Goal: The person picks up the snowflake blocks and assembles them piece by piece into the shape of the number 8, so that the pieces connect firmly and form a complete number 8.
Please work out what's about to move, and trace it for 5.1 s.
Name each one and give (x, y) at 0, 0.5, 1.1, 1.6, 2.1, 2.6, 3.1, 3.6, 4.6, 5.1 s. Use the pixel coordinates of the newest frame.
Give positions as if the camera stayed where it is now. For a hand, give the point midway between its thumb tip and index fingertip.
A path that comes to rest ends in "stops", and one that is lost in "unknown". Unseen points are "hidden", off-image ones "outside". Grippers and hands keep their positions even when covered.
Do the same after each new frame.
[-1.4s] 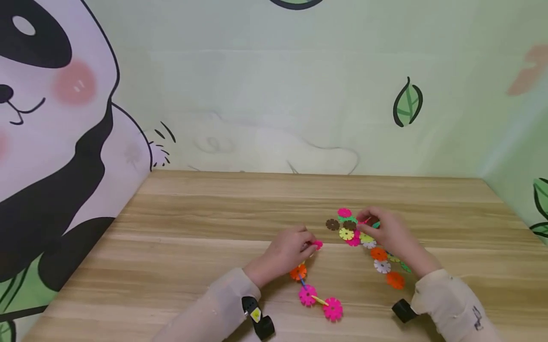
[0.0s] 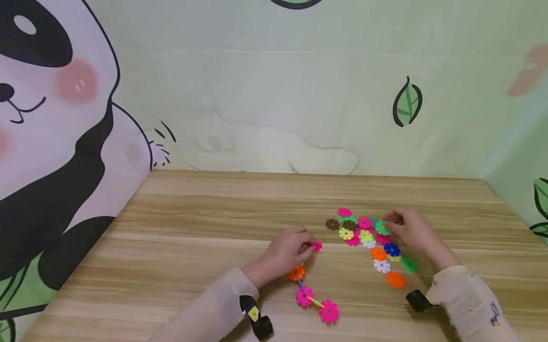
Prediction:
green snowflake block: (381, 227) (359, 233) (332, 244) (327, 247) (326, 247) stops
right hand: (371, 219) (348, 223) (325, 232) (321, 235) (320, 235) (318, 232) (316, 235) stops

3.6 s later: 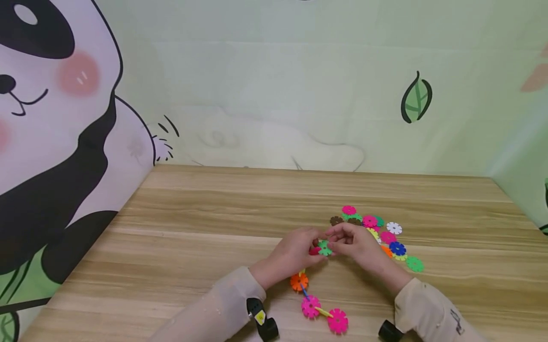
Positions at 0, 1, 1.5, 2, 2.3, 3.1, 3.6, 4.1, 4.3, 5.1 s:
brown snowflake block: (355, 221) (355, 221) (355, 221) (355, 221) (355, 221) (355, 221) (355, 221) (353, 223) (355, 223) (363, 213)
right hand: (321, 234) (321, 236) (321, 235) (321, 236) (319, 234) (334, 227) (350, 227) (345, 219) (346, 221) (354, 213)

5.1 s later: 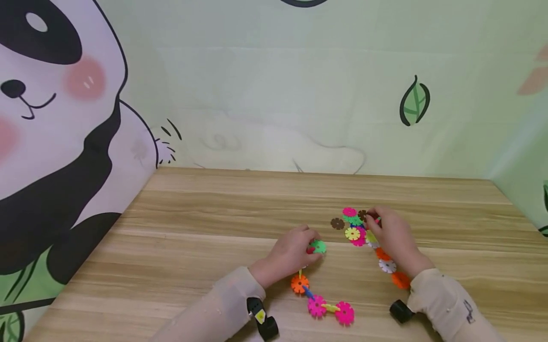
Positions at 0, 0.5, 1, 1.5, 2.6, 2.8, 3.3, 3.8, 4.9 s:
chain of linked snowflake blocks: (300, 284) (300, 283) (300, 282) (310, 289) (311, 292) stops
brown snowflake block: (363, 215) (339, 233) (328, 244) stops
yellow snowflake block: (352, 234) (352, 234) (352, 234) (352, 234) (352, 234) (352, 234) (351, 233) (352, 232) (337, 244)
right hand: (355, 215) (333, 232) (323, 239) (321, 238) (331, 230) (340, 226) (344, 229) (345, 227) (329, 234)

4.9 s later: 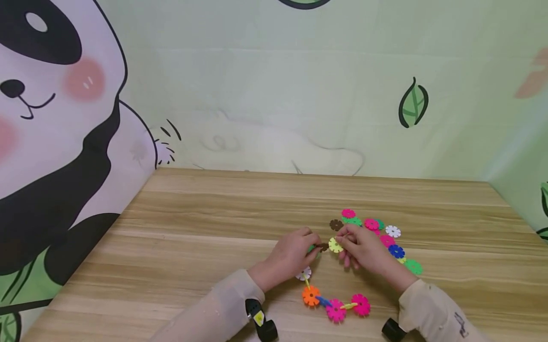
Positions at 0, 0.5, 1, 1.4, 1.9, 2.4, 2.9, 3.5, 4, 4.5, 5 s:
brown snowflake block: (323, 247) (323, 247) (322, 245) (319, 245) (313, 250) (312, 250) (311, 250) (311, 249) (308, 246) (308, 246) hidden
yellow snowflake block: (336, 245) (333, 245) (332, 244) (328, 244) (324, 245) (323, 246) stops
pink snowflake block: hidden hidden hidden hidden hidden (357, 236) (357, 236) (356, 233) (335, 240) (331, 244) (329, 245)
right hand: (327, 235) (326, 235) (325, 235) (321, 231) (322, 228) (349, 227) (349, 230) (349, 228) (330, 236) (327, 240) (324, 241)

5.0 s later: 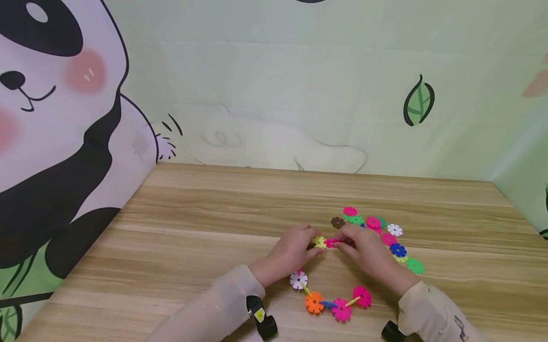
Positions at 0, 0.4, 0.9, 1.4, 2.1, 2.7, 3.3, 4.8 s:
chain of linked snowflake blocks: (314, 302) (319, 305) (319, 303) (322, 303) (323, 302) stops
right hand: (326, 239) (325, 237) (324, 239) (324, 236) (322, 237) (322, 235) (328, 231) (349, 236)

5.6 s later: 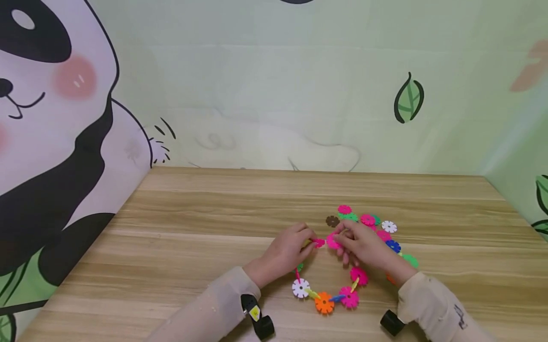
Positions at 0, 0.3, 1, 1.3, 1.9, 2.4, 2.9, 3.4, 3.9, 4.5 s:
chain of linked snowflake blocks: (325, 303) (325, 304) (328, 306) (330, 306) (341, 307) stops
pink snowflake block: (298, 276) (299, 276) (301, 278) (303, 278) (307, 286) stops
green snowflake block: (301, 267) (302, 267) (303, 269) (304, 268) (300, 276) (298, 278) stops
pink snowflake block: (333, 241) (332, 241) (329, 239) (327, 240) (321, 241) (316, 240) stops
yellow snowflake block: (370, 233) (370, 233) (370, 233) (370, 233) (370, 233) (369, 234) (368, 234) (367, 236) (358, 232) (326, 245)
right hand: (326, 233) (324, 232) (322, 231) (321, 230) (317, 225) (330, 222) (356, 233) (357, 235) (350, 227) (325, 240)

